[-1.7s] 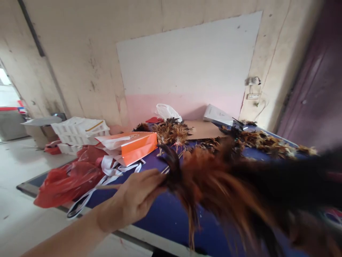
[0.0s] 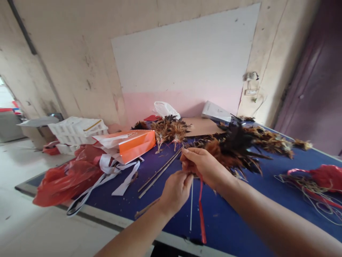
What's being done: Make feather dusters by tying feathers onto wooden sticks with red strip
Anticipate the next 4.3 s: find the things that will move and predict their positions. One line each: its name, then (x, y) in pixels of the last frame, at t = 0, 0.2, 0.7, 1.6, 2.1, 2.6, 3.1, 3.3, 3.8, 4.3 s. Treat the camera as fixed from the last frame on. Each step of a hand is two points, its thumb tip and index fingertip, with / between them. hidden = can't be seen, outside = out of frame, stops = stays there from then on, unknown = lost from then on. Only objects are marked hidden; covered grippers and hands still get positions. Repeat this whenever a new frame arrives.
feather duster on wooden stick: (216, 152) (207, 147) (207, 151) (188, 147) (194, 146) (196, 144) (189, 146) (186, 145) stops
red plastic strip: (201, 207) (204, 208) (181, 166) (165, 165) (192, 175) (193, 192) (210, 176) (209, 173) (225, 179) (222, 181)
black feather tuft: (249, 160) (249, 160) (249, 160) (249, 160) (249, 160) (249, 160) (246, 157) (242, 154) (191, 150) (187, 156)
left hand: (191, 176)/(192, 183) (187, 172)/(186, 183) (183, 172)/(183, 181) (180, 169)/(185, 170) (185, 167)/(189, 169) (188, 159)/(190, 160) (183, 162)/(185, 162) (182, 161)/(184, 160) (184, 161)/(187, 162) (186, 162)/(187, 165)
right hand: (182, 149)/(183, 161) (184, 148)/(184, 159) (174, 150)/(173, 154) (190, 175)/(190, 176) (192, 169)/(192, 175) (202, 166)/(202, 173) (243, 163)/(248, 166) (242, 159)/(245, 162) (192, 160)/(193, 164) (188, 165)/(189, 170)

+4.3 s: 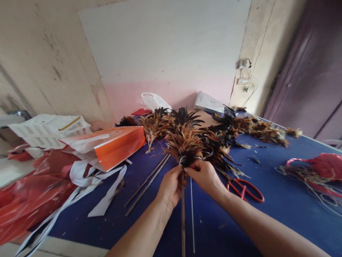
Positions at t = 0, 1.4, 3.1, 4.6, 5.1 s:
feather duster on wooden stick: (183, 144) (188, 142) (217, 145) (177, 140) (182, 139)
red plastic strip: (229, 186) hidden (213, 189) (197, 169) (201, 175)
black feather tuft: (185, 159) (190, 156) (198, 152) hidden hidden
left hand: (183, 165)/(185, 168) (188, 164)/(190, 168) (202, 171)/(205, 164) (174, 165)/(175, 161) (179, 168)/(180, 165)
right hand: (186, 168)/(187, 173) (187, 164)/(188, 161) (201, 158)/(208, 168) (214, 160)/(218, 171) (221, 149)/(226, 150)

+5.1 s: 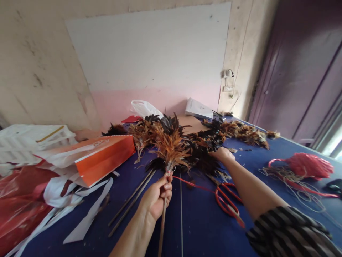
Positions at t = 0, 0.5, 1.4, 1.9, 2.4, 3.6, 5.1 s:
feather duster on wooden stick: (170, 148) (174, 151) (176, 151) (174, 151) (173, 149) (194, 152) (223, 170)
red plastic strip: (190, 183) (199, 186) (193, 194) (190, 198) (191, 228) (145, 184) (166, 220)
golden-brown feather tuft: (214, 150) (226, 144) (182, 163) (180, 164) (178, 164) (191, 170) hidden
left hand: (168, 177)/(168, 174) (171, 179)/(172, 175) (177, 182)/(179, 179) (175, 179)/(175, 181) (176, 177)/(177, 183) (184, 187)/(187, 192) (212, 219)/(217, 224)
right hand: (210, 154)/(215, 155) (225, 152)/(227, 153) (181, 174)/(183, 175) (178, 177)/(178, 179) (178, 182)/(179, 193) (200, 193)/(198, 202) unknown

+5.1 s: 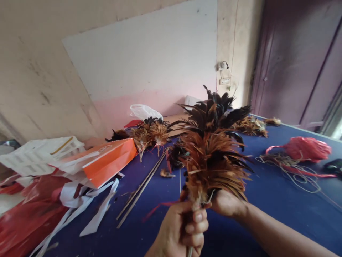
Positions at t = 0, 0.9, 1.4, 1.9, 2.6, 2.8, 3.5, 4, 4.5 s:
feather duster on wooden stick: (208, 161) (188, 152) (193, 149) (198, 148) (191, 144) (189, 147) (152, 142) (160, 146) (159, 147)
red plastic strip: (158, 208) (194, 202) (207, 224) (199, 225) (207, 222) (197, 214) (176, 175) (195, 183) (188, 176)
dark brown feather tuft: hidden hidden hidden hidden hidden hidden (197, 142) (197, 142) (195, 134)
left hand: (199, 204)/(203, 208) (186, 185)/(188, 192) (189, 181)/(192, 188) (185, 182)/(185, 176) (187, 179)/(195, 186) (187, 174)/(189, 182) (155, 168)/(156, 169) (159, 172)/(159, 170) (161, 171)/(161, 171)

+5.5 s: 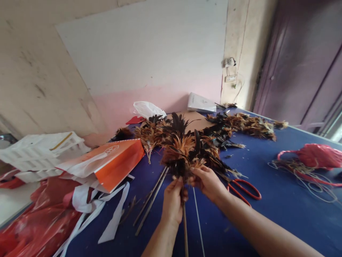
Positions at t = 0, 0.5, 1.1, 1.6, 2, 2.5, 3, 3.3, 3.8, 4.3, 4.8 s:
feather duster on wooden stick: (179, 150) (181, 150) (184, 150) (183, 149) (183, 149) (191, 147) (191, 147) (193, 148) (217, 157) (185, 152) (184, 154)
red plastic strip: (221, 202) (232, 215) (214, 209) (201, 204) (186, 218) (200, 225) (192, 209) (166, 179) (184, 190) (202, 203) (201, 215)
left hand: (185, 177)/(187, 182) (187, 180)/(186, 181) (189, 179)/(190, 181) (186, 177)/(187, 183) (185, 179)/(186, 189) (189, 182)/(192, 182) (187, 176)/(188, 187) (189, 182)/(188, 185) (207, 199)/(201, 206) (185, 180)/(183, 188) (183, 183)/(183, 191)
right hand: (190, 168)/(192, 169) (191, 174)/(193, 174) (189, 175)/(193, 181) (188, 178)/(191, 185) (190, 189)/(192, 199) (192, 180)/(198, 191) (197, 206)/(198, 221) (198, 178)/(195, 183) (198, 195)/(199, 203) (193, 184)/(193, 191) (190, 189)/(195, 199)

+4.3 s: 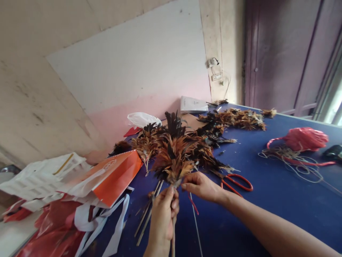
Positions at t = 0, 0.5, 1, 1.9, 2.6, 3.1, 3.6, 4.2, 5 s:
feather duster on wooden stick: (174, 157) (173, 159) (178, 155) (181, 153) (162, 154) (162, 156) (169, 154) stops
red plastic strip: (193, 203) (191, 215) (198, 212) (198, 205) (191, 176) (192, 174) (198, 180) (207, 191) (196, 170)
reddish-brown feather tuft: hidden hidden hidden (203, 149) (203, 149) (197, 142) (167, 166) (169, 169) (166, 168)
left hand: (175, 184)/(175, 191) (173, 187)/(175, 194) (178, 186)/(180, 187) (183, 182)/(183, 185) (167, 178)/(167, 176) (169, 179)/(169, 177) (178, 180)/(179, 182) (178, 180)/(182, 182) (174, 179)/(179, 183)
right hand: (183, 186)/(185, 193) (180, 191)/(185, 201) (181, 183)/(181, 186) (185, 176)/(185, 178) (208, 147)/(208, 149) (205, 147)/(208, 150) (181, 177)/(183, 182) (176, 181)/(181, 190) (180, 181)/(181, 184)

